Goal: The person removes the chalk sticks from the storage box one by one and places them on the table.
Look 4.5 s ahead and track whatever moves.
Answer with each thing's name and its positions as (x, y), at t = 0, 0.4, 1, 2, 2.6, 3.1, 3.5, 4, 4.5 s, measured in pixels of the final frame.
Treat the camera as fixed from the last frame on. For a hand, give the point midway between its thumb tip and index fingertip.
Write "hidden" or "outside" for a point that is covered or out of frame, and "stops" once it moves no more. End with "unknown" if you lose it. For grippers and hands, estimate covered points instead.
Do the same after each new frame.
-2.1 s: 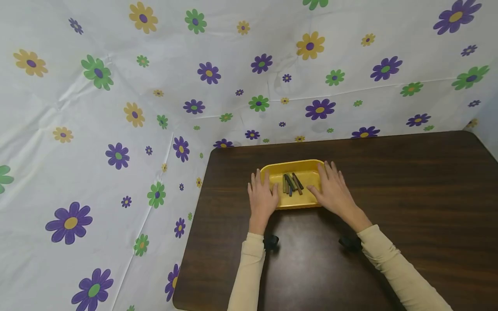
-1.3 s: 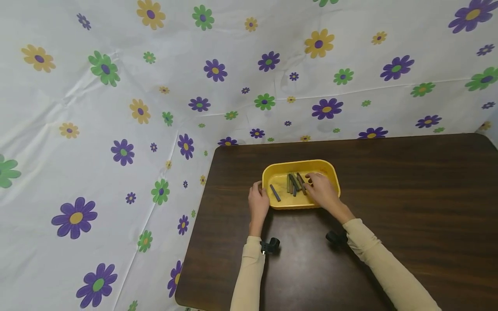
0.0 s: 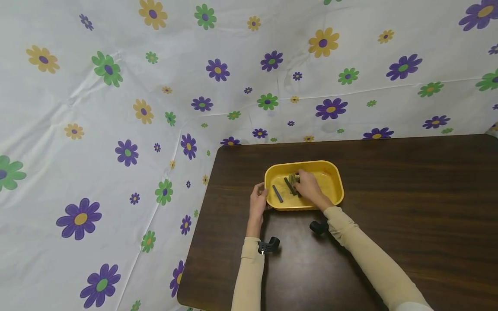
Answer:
olive green chalk stick: hidden hidden hidden (293, 175) (301, 168) (314, 166) (324, 165) (336, 165) (346, 167)
right hand: (296, 178) (293, 179) (293, 179) (293, 174) (302, 164) (315, 161) (326, 159) (338, 159) (349, 163)

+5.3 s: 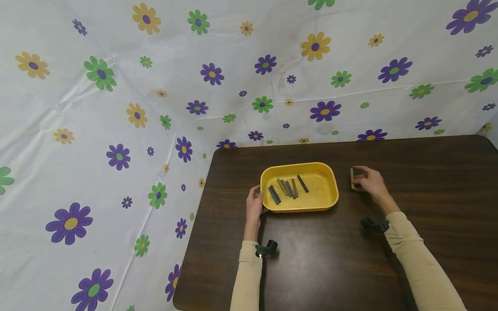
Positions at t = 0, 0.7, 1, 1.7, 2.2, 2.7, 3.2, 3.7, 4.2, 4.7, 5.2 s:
right hand: (356, 174) (357, 176) (359, 176) (355, 168) (343, 164) (327, 167) (316, 172) (307, 174) (302, 177) stops

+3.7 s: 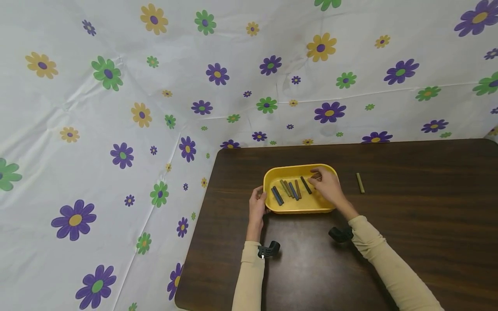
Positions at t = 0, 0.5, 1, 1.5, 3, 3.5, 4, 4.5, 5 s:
black chalk stick: (306, 185) (306, 185) (306, 185) (306, 184) (304, 185) (303, 183) (311, 178) (321, 176) (331, 174)
right hand: (310, 176) (306, 178) (305, 180) (306, 182) (305, 182) (304, 178) (312, 174) (322, 170) (332, 169)

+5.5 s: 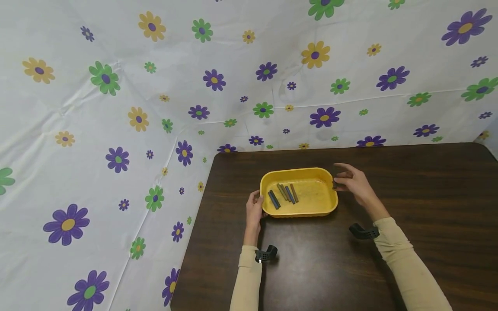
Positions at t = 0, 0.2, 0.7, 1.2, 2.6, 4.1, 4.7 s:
black chalk stick: (334, 177) (339, 178) (349, 181) (358, 184) stops
right hand: (336, 172) (341, 173) (352, 176) (362, 179) (365, 182) (365, 172) (355, 170)

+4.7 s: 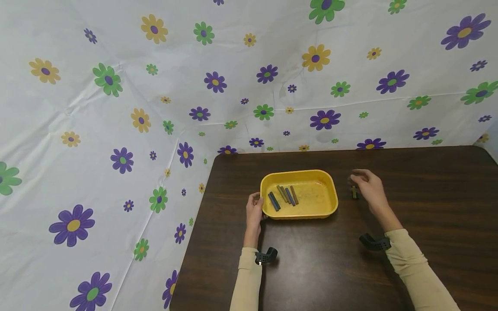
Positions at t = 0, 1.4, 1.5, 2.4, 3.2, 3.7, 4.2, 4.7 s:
right hand: (355, 173) (320, 176) (317, 177) (298, 186) (293, 191) stops

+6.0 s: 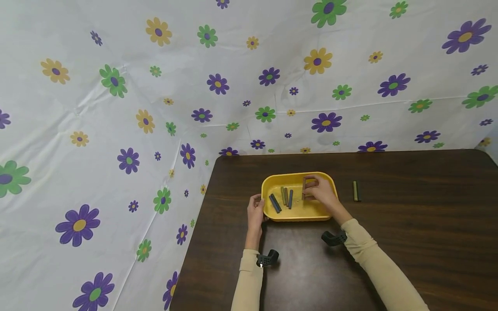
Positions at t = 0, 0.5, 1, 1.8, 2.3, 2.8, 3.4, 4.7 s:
brown chalk stick: (303, 188) (314, 185) (326, 183) (340, 183) (349, 186) (360, 188) stops
right hand: (305, 185) (315, 181) (328, 178) (343, 180) (352, 181) (363, 185) (369, 188) (372, 181)

